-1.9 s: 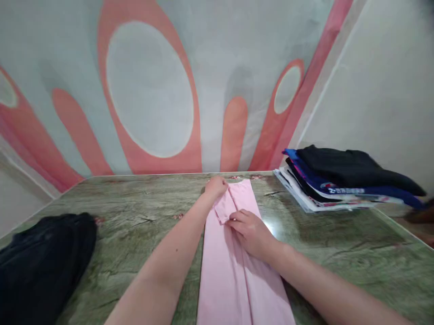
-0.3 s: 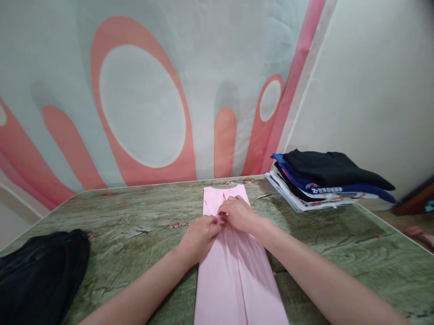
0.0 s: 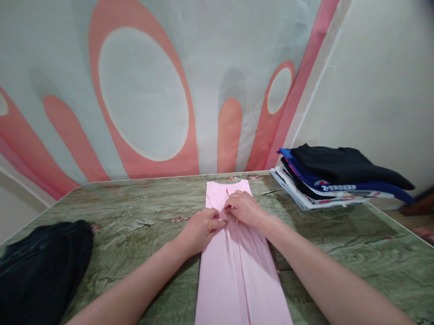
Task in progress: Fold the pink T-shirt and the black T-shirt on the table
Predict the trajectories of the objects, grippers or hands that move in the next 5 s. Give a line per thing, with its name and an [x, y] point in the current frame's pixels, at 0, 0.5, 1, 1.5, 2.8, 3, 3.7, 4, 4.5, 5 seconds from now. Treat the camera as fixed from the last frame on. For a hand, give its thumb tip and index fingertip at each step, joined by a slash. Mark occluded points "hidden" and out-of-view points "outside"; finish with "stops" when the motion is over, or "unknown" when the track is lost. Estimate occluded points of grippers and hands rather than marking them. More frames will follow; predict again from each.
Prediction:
left hand: [221, 227]/[227, 228] [222, 229]/[232, 226] [220, 233]/[230, 227] [219, 239]/[229, 232] [215, 197]/[217, 189] [208, 195]/[209, 187] [222, 205]/[225, 197] [222, 209]/[223, 194] [219, 201]/[223, 193] [219, 195]/[222, 195]
right hand: [228, 210]/[226, 211] [228, 206]/[228, 206] [224, 201]/[224, 202] [220, 205]/[219, 205] [226, 236]/[218, 233] [234, 223]/[225, 219] [230, 229]/[221, 224] [229, 232]/[220, 228] stops

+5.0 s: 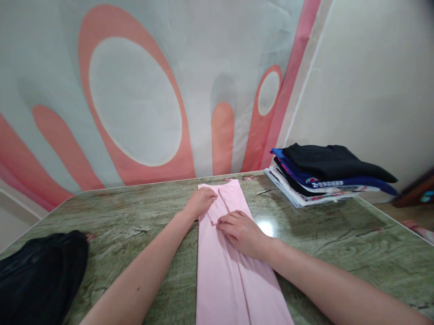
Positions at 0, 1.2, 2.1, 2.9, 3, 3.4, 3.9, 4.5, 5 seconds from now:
left hand: [215, 198]/[219, 199] [216, 196]/[219, 194] [246, 240]/[241, 216] [244, 238]/[242, 218] [245, 239]/[242, 219] [249, 247]/[243, 221] [225, 216]/[232, 215] [206, 223]/[214, 222] [206, 225]/[212, 225]
right hand: [225, 233]/[216, 231] [242, 211]/[234, 209] [229, 193]/[230, 192] [229, 195]/[226, 195] [229, 193]/[225, 193] [230, 194]/[225, 192] [228, 198]/[221, 190] [223, 226]/[220, 224] [222, 226]/[219, 225]

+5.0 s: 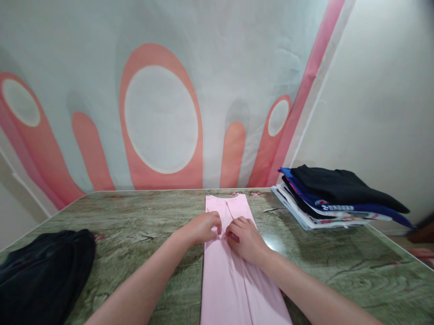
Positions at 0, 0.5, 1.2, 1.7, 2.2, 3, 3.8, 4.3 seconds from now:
pink T-shirt: [236, 256] [235, 252] [234, 247] [234, 243] [236, 255] [237, 260] [238, 265] [238, 267]
left hand: [215, 235]/[221, 236] [224, 223]/[229, 222] [224, 224]/[227, 213] [221, 216]/[224, 207] [227, 215]/[228, 204] [229, 226]/[227, 211] [229, 231]/[227, 215] unknown
right hand: [231, 239]/[228, 237] [230, 237]/[227, 236] [229, 240]/[224, 240] [229, 242]/[223, 241] [229, 245]/[223, 241] [233, 254]/[225, 245] [243, 232]/[235, 223] [240, 238]/[235, 222]

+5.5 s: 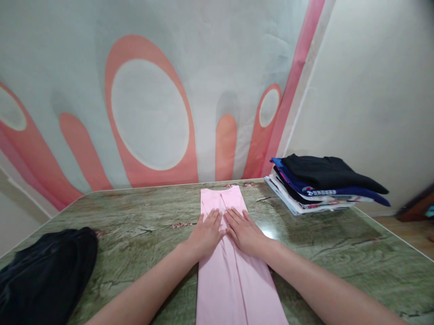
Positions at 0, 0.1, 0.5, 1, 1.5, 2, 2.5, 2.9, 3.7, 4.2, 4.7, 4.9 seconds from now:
pink T-shirt: [231, 251] [232, 254] [234, 266] [237, 274] [240, 290] [238, 288] [234, 272] [233, 265] [227, 240] [229, 249] [232, 258] [233, 261]
left hand: [225, 231]/[223, 214] [224, 233]/[223, 216] [230, 267]/[229, 241] outside/[245, 286] outside/[255, 324] [228, 298]/[226, 253] [226, 238]/[224, 220] [205, 210]/[202, 203] [197, 184]/[197, 183] [220, 247]/[223, 230] outside/[240, 306] outside
right hand: [229, 229]/[225, 214] [229, 229]/[225, 215] [238, 260]/[231, 238] outside/[239, 283] outside/[246, 314] [257, 306]/[240, 272] [232, 241]/[227, 225] [240, 212]/[237, 207] [241, 181]/[238, 180] [235, 239]/[228, 225] outside/[240, 295] outside

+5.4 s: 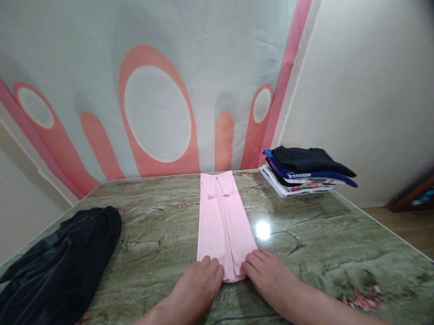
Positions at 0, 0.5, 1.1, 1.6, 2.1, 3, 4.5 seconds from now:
pink T-shirt: [224, 225] [225, 225] [223, 220] [224, 214] [225, 225] [225, 215] [222, 212]
left hand: [212, 282]/[217, 282] [215, 283]/[227, 276] [219, 253]/[222, 256] [215, 236]/[218, 234] [213, 286]/[230, 273] [217, 237]/[218, 235] [215, 252]/[226, 236]
right hand: [250, 275]/[247, 277] [249, 273]/[238, 272] [245, 254]/[241, 256] [240, 233]/[235, 227] [246, 275]/[239, 275] [236, 234]/[236, 234] [235, 253]/[226, 236]

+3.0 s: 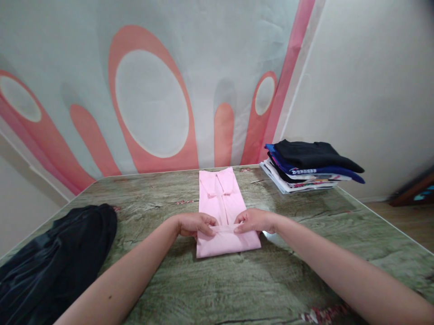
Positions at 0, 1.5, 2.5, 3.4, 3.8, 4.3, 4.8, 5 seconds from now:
pink T-shirt: [224, 214] [222, 210] [223, 252] [219, 215] stops
left hand: [217, 238]/[218, 234] [214, 252]/[226, 235] unknown
right hand: [236, 234]/[237, 233] [235, 254]/[225, 235] [280, 298]/[265, 299] [236, 191]/[235, 193] [234, 190]/[236, 193] [232, 191]/[234, 193] [223, 202]/[217, 196] [219, 207]/[216, 195]

